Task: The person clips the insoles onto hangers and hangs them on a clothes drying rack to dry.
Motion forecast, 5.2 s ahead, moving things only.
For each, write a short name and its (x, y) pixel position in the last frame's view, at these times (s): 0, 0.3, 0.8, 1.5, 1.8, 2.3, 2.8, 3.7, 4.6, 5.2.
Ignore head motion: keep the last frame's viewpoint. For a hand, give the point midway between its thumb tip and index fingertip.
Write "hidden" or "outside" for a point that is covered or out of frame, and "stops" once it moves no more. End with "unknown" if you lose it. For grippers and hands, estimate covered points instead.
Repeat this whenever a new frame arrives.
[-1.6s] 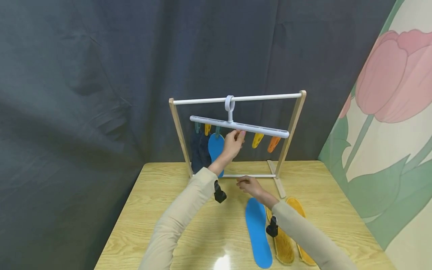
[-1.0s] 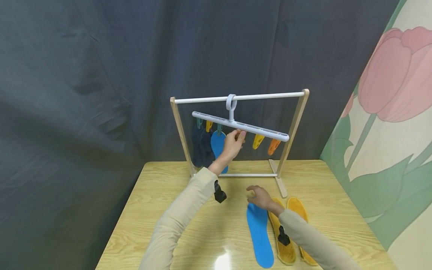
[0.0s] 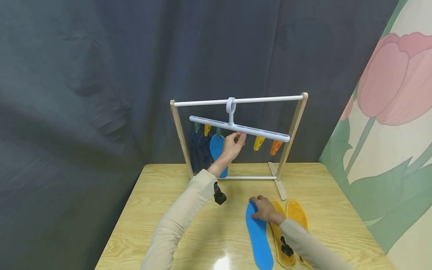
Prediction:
blue insole: (259, 235) (260, 235) (260, 234) (258, 231) (256, 230) (252, 221) (248, 207) (243, 187) (242, 183) (240, 180)
right hand: (255, 208) (254, 208) (254, 206) (254, 200) (252, 198) (248, 190) (247, 184) (249, 168) (250, 162) (249, 159)

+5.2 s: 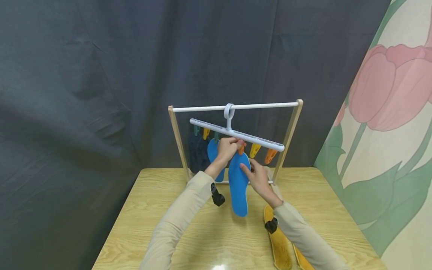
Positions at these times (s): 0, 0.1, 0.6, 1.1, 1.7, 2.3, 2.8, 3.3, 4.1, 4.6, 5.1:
blue insole: (238, 184) (239, 184) (237, 183) (233, 182) (233, 180) (234, 180) (235, 179) (237, 179) (239, 175) stops
left hand: (249, 141) (249, 142) (249, 142) (248, 142) (248, 143) (248, 143) (247, 141) (248, 142) (246, 144) (253, 146) (256, 148)
right hand: (246, 164) (246, 163) (245, 164) (242, 161) (242, 169) (242, 173) (243, 177) (245, 183) (246, 183) (245, 184) (246, 187)

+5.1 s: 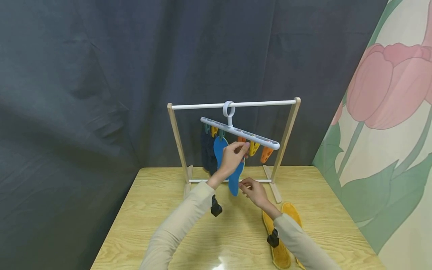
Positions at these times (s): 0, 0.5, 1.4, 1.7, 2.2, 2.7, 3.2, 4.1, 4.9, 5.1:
right hand: (244, 184) (251, 190) (266, 203) (268, 206) (271, 210) (272, 212) (271, 214) (270, 212) stops

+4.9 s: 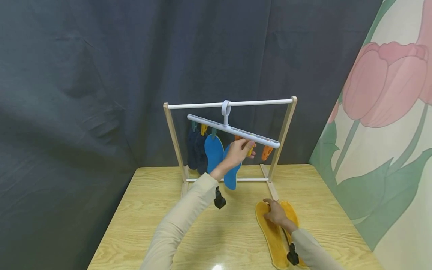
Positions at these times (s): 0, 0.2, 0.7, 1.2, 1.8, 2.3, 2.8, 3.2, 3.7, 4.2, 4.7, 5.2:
yellow insole: (273, 235) (273, 235) (272, 234) (269, 231) (265, 220) (259, 211) (254, 203) (252, 196) (249, 188) (248, 184) stops
right hand: (269, 209) (269, 209) (266, 205) (265, 204) (264, 194) (260, 187) (257, 181) (256, 175) (257, 167) (257, 164) stops

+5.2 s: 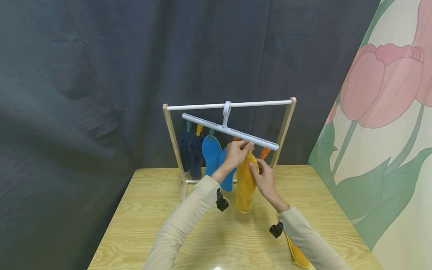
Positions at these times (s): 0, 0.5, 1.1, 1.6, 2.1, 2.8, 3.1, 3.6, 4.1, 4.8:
yellow insole: (246, 183) (245, 182) (243, 182) (242, 181) (244, 179) (247, 175) stops
left hand: (258, 146) (258, 147) (257, 147) (257, 146) (256, 145) (257, 144) (257, 143) (256, 143) (259, 145) (266, 149)
right hand: (255, 162) (255, 162) (253, 165) (253, 168) (254, 172) (257, 179) (257, 180) (257, 181) (256, 183) (266, 185)

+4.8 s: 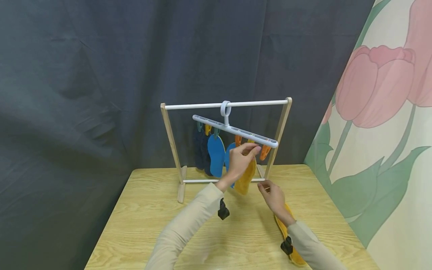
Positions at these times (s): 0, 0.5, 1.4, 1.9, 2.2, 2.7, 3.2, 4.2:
yellow insole: (288, 234) (288, 234) (289, 233) (289, 233) (287, 233) (285, 232) (282, 229) (274, 219)
left hand: (264, 148) (267, 149) (269, 151) (269, 150) (270, 148) (271, 148) stops
right hand: (263, 185) (277, 195) (284, 211) (284, 211) (283, 207) (285, 206) (280, 201) (272, 193)

